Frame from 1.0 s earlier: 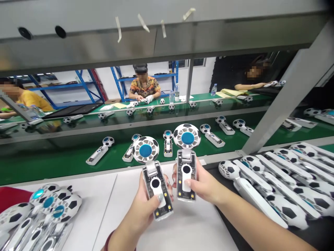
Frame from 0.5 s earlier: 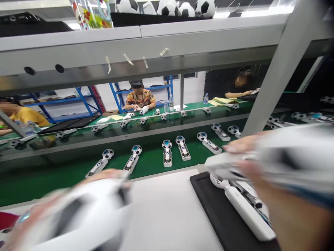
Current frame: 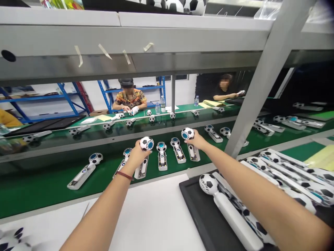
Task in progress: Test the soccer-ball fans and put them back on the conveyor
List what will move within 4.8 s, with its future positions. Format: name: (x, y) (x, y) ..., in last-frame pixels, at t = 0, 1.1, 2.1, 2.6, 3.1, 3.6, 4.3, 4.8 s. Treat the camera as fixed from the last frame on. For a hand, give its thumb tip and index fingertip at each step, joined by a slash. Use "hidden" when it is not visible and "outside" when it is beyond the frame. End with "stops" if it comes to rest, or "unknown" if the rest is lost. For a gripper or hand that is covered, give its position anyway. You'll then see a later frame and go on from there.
soccer-ball fan: (143, 158) (169, 151) stops
soccer-ball fan: (191, 143) (209, 136) stops
soccer-ball fan: (123, 162) (123, 162) (123, 162) (156, 155) (138, 188) (152, 196) (123, 199) (118, 199)
soccer-ball fan: (162, 156) (164, 164) outside outside stops
soccer-ball fan: (178, 150) (205, 148) (164, 226) (191, 198) (184, 179) (165, 173) (164, 178) (164, 181)
left hand: (149, 151)/(142, 139) (166, 182)/(172, 171) (114, 202)/(119, 192) (162, 153)/(160, 153) (128, 164)/(139, 167) (154, 212)/(148, 198) (130, 215)/(131, 186) (124, 218)/(125, 184)
right hand: (186, 140)/(191, 129) (202, 146)/(207, 148) outside/(174, 233) (195, 205)/(185, 193) (188, 161)/(180, 166) (165, 183)/(167, 172) (157, 198)/(159, 168) (156, 201)/(159, 170)

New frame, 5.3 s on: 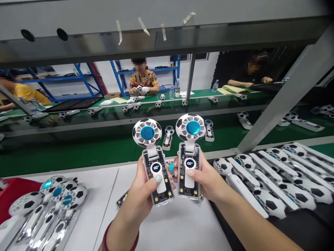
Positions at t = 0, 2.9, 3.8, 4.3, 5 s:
soccer-ball fan: (168, 137) hidden (202, 124) (179, 158) (164, 184)
soccer-ball fan: (154, 162) (130, 139) (141, 149) stops
soccer-ball fan: (124, 199) (124, 199) (132, 192) (108, 246) (116, 207)
soccer-ball fan: (189, 157) (203, 127) (181, 140) stops
left hand: (163, 175)/(157, 152) (135, 135)/(130, 132) (146, 185)/(147, 179) (118, 174)/(138, 184) (134, 186)/(137, 186)
right hand: (186, 170)/(184, 151) (194, 124)/(198, 116) (197, 123)/(196, 125) (180, 135)/(172, 148) (162, 190)/(162, 177)

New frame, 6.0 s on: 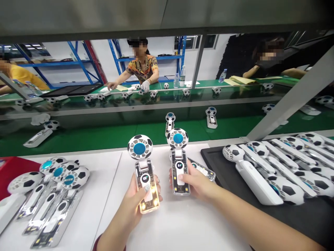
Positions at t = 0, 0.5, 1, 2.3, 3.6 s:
soccer-ball fan: (145, 174) (147, 174) (149, 174) (153, 177) (152, 179)
left hand: (152, 185)/(151, 174) (153, 185)/(152, 175) (154, 184)/(154, 176) (158, 189)/(159, 177) (158, 194)/(159, 179)

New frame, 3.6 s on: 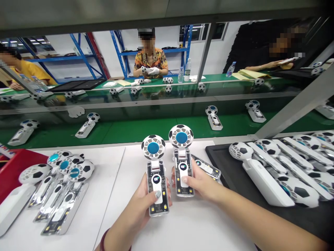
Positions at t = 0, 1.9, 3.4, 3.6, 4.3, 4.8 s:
soccer-ball fan: (183, 160) (223, 92) (203, 97) stops
soccer-ball fan: (156, 176) (102, 114) (148, 177) stops
soccer-ball fan: (204, 167) (204, 167) (202, 147) (201, 142) (192, 140) (183, 133)
soccer-ball fan: (88, 125) hidden (123, 122) (123, 117) (140, 142) (145, 139)
left hand: (162, 190)/(163, 175) (133, 119)/(124, 111) (124, 120)/(126, 122) (120, 115)/(127, 121) (133, 122)/(145, 133) (146, 134)/(146, 137)
right hand: (181, 177)/(177, 157) (192, 96)/(193, 92) (191, 134)/(188, 139) (200, 124)/(191, 136) (193, 129)/(186, 136) (178, 139)/(179, 135)

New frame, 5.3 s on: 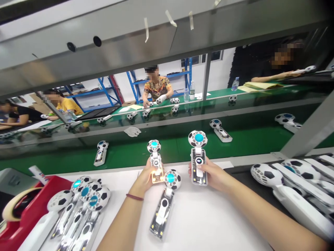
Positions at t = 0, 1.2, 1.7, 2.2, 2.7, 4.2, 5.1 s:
soccer-ball fan: (198, 158) (205, 152) (221, 146) (221, 146) (219, 145) (228, 131) (229, 128)
soccer-ball fan: (156, 162) (160, 152) hidden hidden hidden (119, 167) (73, 167)
soccer-ball fan: (101, 153) (101, 153) (101, 153) (101, 153) (101, 153) (101, 153) (136, 146)
left hand: (160, 169)/(158, 159) (162, 164)/(158, 151) (166, 178)/(162, 156) (173, 183)/(161, 148) (175, 185)/(164, 151) (107, 149)/(120, 151) (122, 153)/(130, 145)
right hand: (196, 165)/(194, 158) (202, 164)/(198, 153) (219, 168)/(208, 152) (225, 170)/(211, 149) (221, 170)/(210, 148) (215, 134)/(219, 123) unknown

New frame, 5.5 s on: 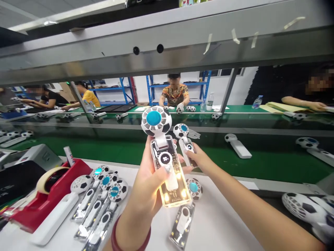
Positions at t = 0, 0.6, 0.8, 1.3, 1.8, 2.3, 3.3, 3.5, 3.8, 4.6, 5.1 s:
soccer-ball fan: (186, 213) (186, 213) (186, 213) (186, 213) (190, 206) (197, 177) (210, 188) (212, 189) stops
soccer-ball fan: (165, 157) (187, 159) (199, 151) (190, 148) (228, 149) stops
soccer-ball fan: (186, 145) (222, 183) (227, 183) (277, 178) (260, 174) (232, 173) (236, 183) stops
left hand: (171, 164)/(160, 134) (185, 169)/(163, 134) (186, 163)/(166, 135) (182, 148)/(177, 141) (204, 192)/(193, 170) (203, 176)/(191, 165) (219, 196)/(210, 178) (221, 198)/(211, 178) (222, 198)/(212, 178) (221, 198)/(213, 180) (221, 200)/(214, 177)
right hand: (187, 151)/(188, 145) (221, 172)/(212, 174) (229, 167)/(214, 176) (280, 155)/(254, 162) (266, 162)/(247, 154) (227, 177)/(224, 159) (235, 192)/(230, 177) (234, 191)/(229, 177) (233, 192)/(228, 176) (235, 191)/(228, 177) (237, 196)/(228, 178)

